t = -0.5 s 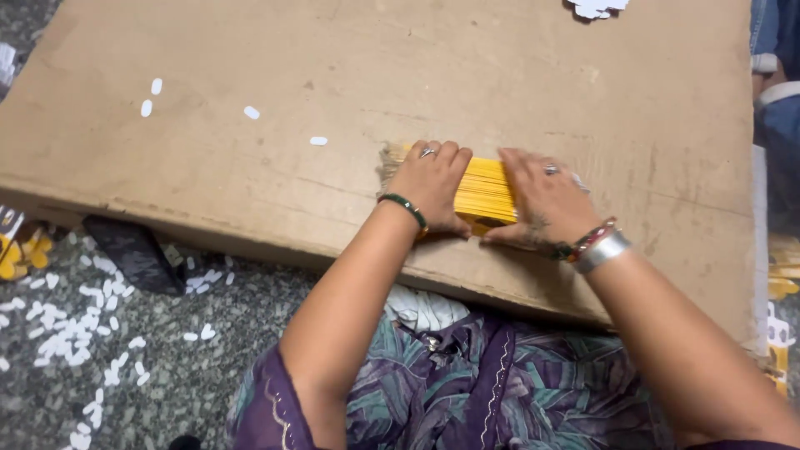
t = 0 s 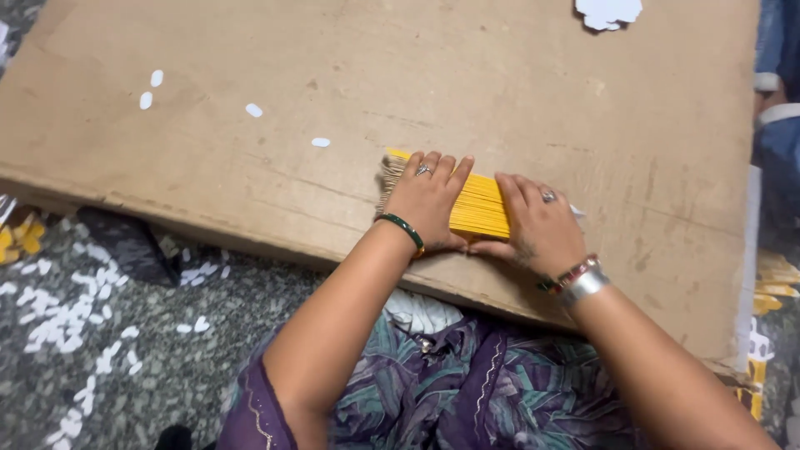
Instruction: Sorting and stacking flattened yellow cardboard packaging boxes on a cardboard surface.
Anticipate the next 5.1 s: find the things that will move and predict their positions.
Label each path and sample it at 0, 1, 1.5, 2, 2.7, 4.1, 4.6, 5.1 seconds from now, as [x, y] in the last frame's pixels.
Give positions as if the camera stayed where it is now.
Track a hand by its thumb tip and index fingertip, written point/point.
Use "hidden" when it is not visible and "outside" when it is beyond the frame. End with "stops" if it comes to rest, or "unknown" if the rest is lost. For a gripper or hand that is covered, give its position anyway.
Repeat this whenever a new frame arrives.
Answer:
stack of flattened yellow boxes: [480, 205] [636, 167] [721, 197] [728, 197] [730, 192] [731, 191] [729, 189] [728, 186]
left hand: [464, 248]/[466, 155] [407, 279]/[383, 232] [356, 269]/[361, 279] [358, 266]/[359, 277] [354, 261]/[354, 270] stops
right hand: [472, 256]/[504, 173] [608, 207]/[646, 184] [678, 216]/[763, 227] [685, 216]/[770, 232] [687, 214]/[768, 231] [688, 216]/[770, 233] [694, 217]/[744, 212] [731, 214]/[758, 190]

